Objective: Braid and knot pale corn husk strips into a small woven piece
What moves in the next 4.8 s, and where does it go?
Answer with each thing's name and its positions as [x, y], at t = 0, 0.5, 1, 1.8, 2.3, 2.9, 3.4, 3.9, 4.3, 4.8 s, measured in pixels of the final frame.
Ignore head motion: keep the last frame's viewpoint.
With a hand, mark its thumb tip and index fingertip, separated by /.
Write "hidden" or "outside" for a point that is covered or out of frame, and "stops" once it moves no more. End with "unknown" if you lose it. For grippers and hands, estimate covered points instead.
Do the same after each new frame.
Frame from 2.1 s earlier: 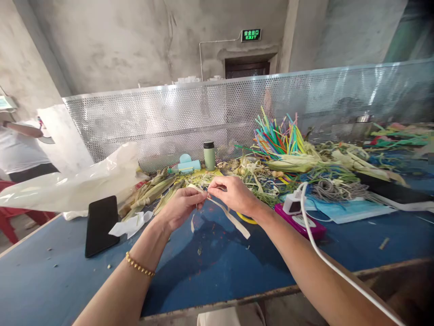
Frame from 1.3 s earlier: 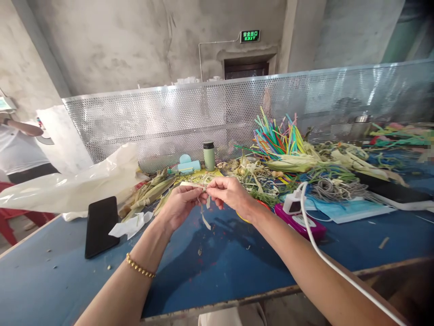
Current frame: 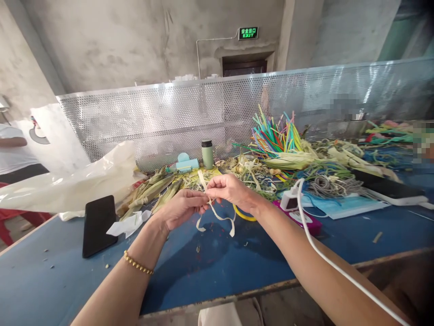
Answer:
pale corn husk strip braid: [207, 195] [206, 193] [205, 191] [206, 185] [201, 185] [202, 184] [201, 183] [200, 180] [201, 182] [203, 183]
left hand: [212, 201]/[212, 205] [213, 203]/[208, 204] [208, 191]/[212, 198] [207, 189]/[204, 189] [204, 185]/[200, 187] [205, 186]/[203, 190] [206, 186]/[204, 188] [205, 184]/[202, 184] [203, 182]/[202, 186] [204, 185]/[201, 189]
right hand: [206, 195]/[208, 196] [203, 190]/[207, 192] [204, 185]/[209, 189] [222, 167]/[221, 172] [201, 188]/[203, 191] [206, 186]/[206, 190] [204, 186]/[205, 188] [204, 184]/[206, 189] [203, 185]/[206, 187] [206, 178]/[208, 179]

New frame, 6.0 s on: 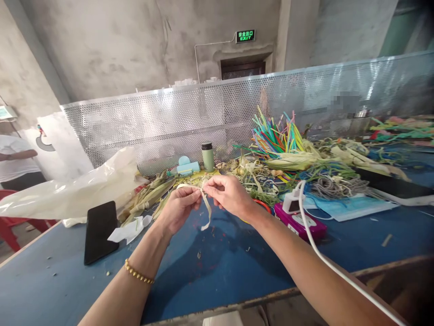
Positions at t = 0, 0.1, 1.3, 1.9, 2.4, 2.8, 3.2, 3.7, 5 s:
pale corn husk strip braid: [202, 190] [202, 191] [202, 190] [201, 189] [200, 192] [200, 193] [202, 192] [206, 191] [202, 199]
left hand: [204, 192]/[202, 199] [203, 193]/[202, 199] [205, 190]/[204, 199] [203, 190]/[198, 200] [202, 192]/[198, 199] [204, 191]/[201, 199] [205, 193]/[204, 198] [207, 193]/[206, 199] [208, 202]/[206, 210]
right hand: [204, 189]/[205, 195] [203, 190]/[205, 195] [201, 185]/[208, 192] [201, 187]/[205, 193] [203, 195]/[207, 199] [201, 186]/[205, 188] [201, 185]/[202, 186] [214, 171]/[217, 183] [202, 193]/[207, 196]

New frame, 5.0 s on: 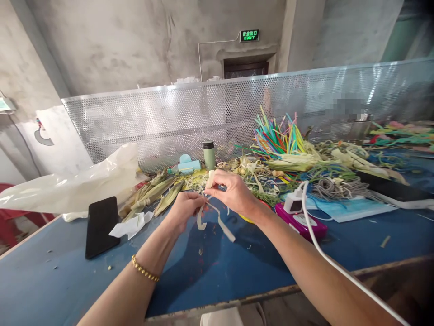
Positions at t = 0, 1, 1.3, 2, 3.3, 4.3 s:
pale corn husk strip braid: [205, 197] [201, 192] [201, 192] [195, 190] [208, 193] [205, 193]
left hand: [210, 200]/[208, 207] [204, 192]/[203, 193] [204, 189]/[203, 192] [198, 182]/[198, 188] [209, 190]/[208, 195] [207, 191]/[205, 197]
right hand: [205, 190]/[210, 194] [204, 191]/[201, 194] [204, 191]/[203, 196] [201, 191]/[206, 196] [215, 174]/[219, 180] [209, 192]/[210, 197]

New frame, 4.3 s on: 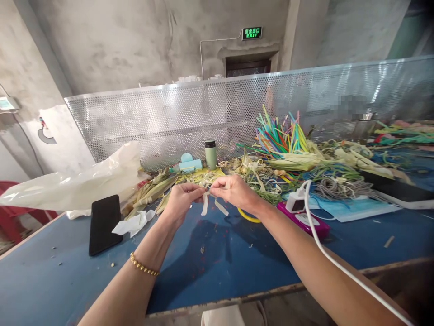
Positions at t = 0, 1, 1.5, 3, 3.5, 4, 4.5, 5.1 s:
left hand: [209, 190]/[207, 196] [212, 192]/[209, 198] [204, 189]/[201, 198] [215, 205]/[206, 212] [215, 199]/[210, 206] [215, 203]/[208, 207] stops

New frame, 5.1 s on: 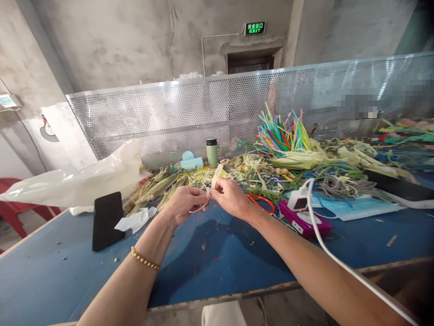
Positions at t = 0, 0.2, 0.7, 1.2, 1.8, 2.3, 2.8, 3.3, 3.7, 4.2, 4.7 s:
pale corn husk strip braid: [210, 191] [209, 191] [206, 191] [201, 192] [203, 191] [206, 194] [207, 195] [207, 197] [209, 204] [218, 211] [222, 218]
left hand: [215, 199]/[207, 204] [216, 200]/[207, 205] [210, 196]/[202, 202] [206, 196]/[198, 201] [210, 200]/[200, 203] [212, 201]/[202, 203] [212, 203]/[202, 205] [213, 204]/[204, 208] [211, 209]/[208, 213] [216, 216]/[208, 218] [222, 225]/[211, 225]
right hand: [212, 190]/[215, 194] [211, 191]/[215, 195] [216, 193]/[217, 197] [226, 188]/[222, 188] [205, 193]/[205, 196] [211, 189]/[213, 197] [210, 193]/[211, 199] [207, 195]/[210, 196] [209, 199]/[210, 202] [205, 191]/[206, 193] [205, 185]/[205, 188]

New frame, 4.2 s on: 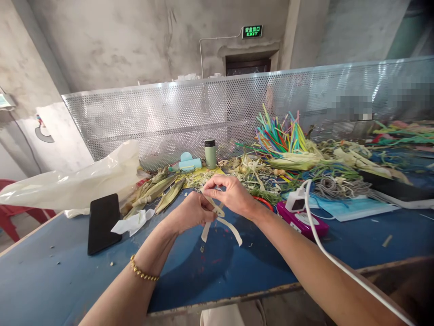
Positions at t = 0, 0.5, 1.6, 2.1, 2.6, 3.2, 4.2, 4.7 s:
pale corn husk strip braid: [217, 213] [221, 220] [210, 192] stops
left hand: [215, 218]/[207, 220] [221, 227]/[209, 227] [217, 197]/[207, 204] [218, 199]/[211, 202] [215, 197]/[210, 201] [214, 190]/[211, 196] [218, 193]/[212, 194] [217, 192]/[211, 196]
right hand: [204, 192]/[205, 195] [203, 186]/[204, 190] [209, 192]/[215, 195] [212, 195]/[217, 197] [212, 196]/[215, 195] [209, 192]/[212, 193] [211, 193]/[214, 194] [211, 186]/[216, 193]

